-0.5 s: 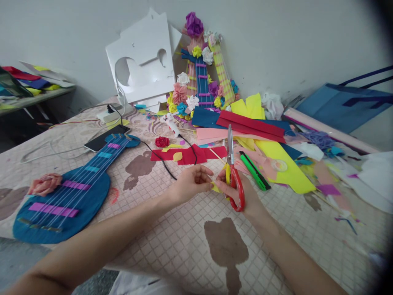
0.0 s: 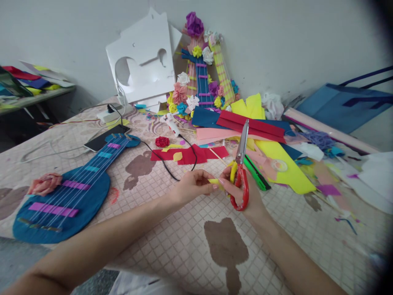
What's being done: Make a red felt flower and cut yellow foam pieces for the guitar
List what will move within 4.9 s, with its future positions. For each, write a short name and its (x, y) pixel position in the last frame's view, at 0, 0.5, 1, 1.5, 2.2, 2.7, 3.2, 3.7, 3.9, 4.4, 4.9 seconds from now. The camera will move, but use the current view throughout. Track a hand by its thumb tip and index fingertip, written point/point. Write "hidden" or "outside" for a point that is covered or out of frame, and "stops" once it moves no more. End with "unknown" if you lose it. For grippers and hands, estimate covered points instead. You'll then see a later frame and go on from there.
left hand: (222, 187)/(214, 182) (217, 176)/(213, 184) (219, 182)/(212, 185) (218, 181)/(211, 184) (218, 183)/(213, 186) (217, 178)/(214, 184) (217, 183)/(212, 185) (215, 173)/(214, 185) (221, 183)/(216, 189) (223, 195)/(220, 197) (220, 186)/(213, 186)

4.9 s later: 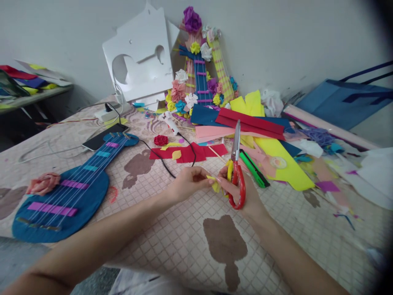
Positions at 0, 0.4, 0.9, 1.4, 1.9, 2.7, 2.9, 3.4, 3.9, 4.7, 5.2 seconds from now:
red and yellow handled scissors: (235, 163) (228, 167) (221, 173) (212, 179) stops
small yellow foam piece: (214, 184) (212, 175) (199, 156) (192, 148) (192, 149) (192, 148) (191, 148) (191, 149) (194, 152) stops
left hand: (218, 184)/(212, 184) (214, 176)/(208, 177) (199, 154)/(194, 158) (191, 143)/(188, 150) (191, 145)/(189, 150) (191, 145)/(189, 150) (191, 145)/(188, 150) (192, 145)/(188, 150) (195, 149)/(190, 155) stops
right hand: (216, 177)/(222, 175) (210, 182)/(218, 180) (218, 179)/(212, 184) (203, 192)/(209, 192) (203, 194)/(207, 193) (201, 191)/(209, 195) stops

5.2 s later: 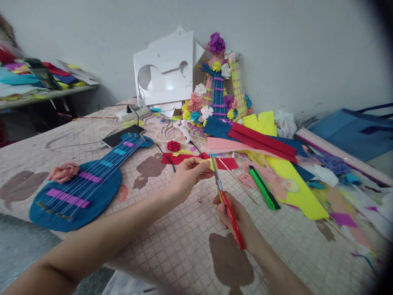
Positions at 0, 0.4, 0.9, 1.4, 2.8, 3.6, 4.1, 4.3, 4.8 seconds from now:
red and yellow handled scissors: (221, 193) (221, 193) (247, 180) stops
small yellow foam piece: (210, 164) (210, 164) (221, 190) (223, 196) stops
left hand: (212, 161)/(206, 167) (211, 161)/(206, 167) (228, 191)/(220, 192) (228, 192)/(223, 195) (227, 197)/(221, 196) (227, 195)/(220, 187) (227, 198)/(221, 188) stops
right hand: (214, 203)/(217, 208) (213, 202)/(220, 209) (227, 193)/(231, 192) (227, 193)/(232, 192) (228, 191)/(232, 189) (227, 191)/(230, 190) (228, 190)/(231, 190) (226, 192)/(230, 191) (226, 193)/(230, 193)

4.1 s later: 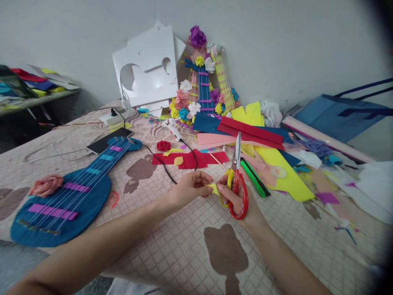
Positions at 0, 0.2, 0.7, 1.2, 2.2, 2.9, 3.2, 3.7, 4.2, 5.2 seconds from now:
left hand: (217, 192)/(212, 183) (217, 192)/(211, 183) (215, 192)/(212, 184) (215, 192)/(212, 185) (218, 182)/(214, 188) (226, 201)/(222, 204) (226, 204)/(222, 206) (214, 181)/(209, 186) (209, 190)/(217, 190) (216, 185)/(212, 178)

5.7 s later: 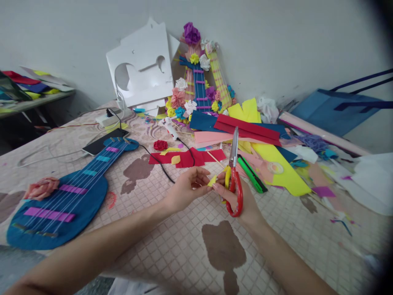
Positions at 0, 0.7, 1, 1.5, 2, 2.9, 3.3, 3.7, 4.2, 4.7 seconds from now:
small yellow foam piece: (212, 182) (210, 179) (210, 181) (206, 181) (209, 185) (208, 185) (210, 182) (208, 189) stops
left hand: (215, 188)/(210, 177) (209, 179)/(206, 177) (209, 175)/(208, 176) (209, 178)/(204, 176) (213, 183)/(208, 182) (211, 178)/(204, 185) (201, 169)/(207, 190) (214, 181)/(208, 192) (209, 177)/(208, 192) (212, 181)/(206, 189)

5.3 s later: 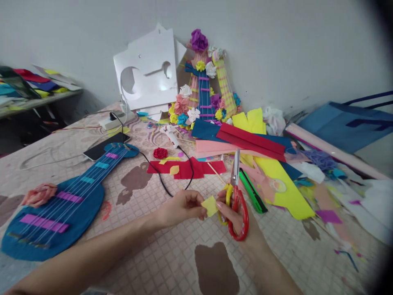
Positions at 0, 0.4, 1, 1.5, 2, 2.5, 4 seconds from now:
red and yellow handled scissors: (235, 188) (234, 189) (225, 192) (227, 193) (227, 184) (224, 190) (209, 204)
small yellow foam piece: (210, 206) (210, 209) (203, 206) (203, 204) (206, 196) (200, 192) (186, 180)
left hand: (212, 214)/(205, 214) (208, 212)/(206, 210) (209, 203)/(199, 206) (209, 206)/(200, 207) (212, 196)/(204, 197) (207, 191)/(199, 193) (193, 176)/(185, 182)
right hand: (216, 203)/(220, 197) (216, 204)/(220, 199) (209, 208)/(212, 202) (212, 205)/(212, 202) (210, 199)/(213, 193) (211, 204)/(211, 199) (203, 218)/(208, 221)

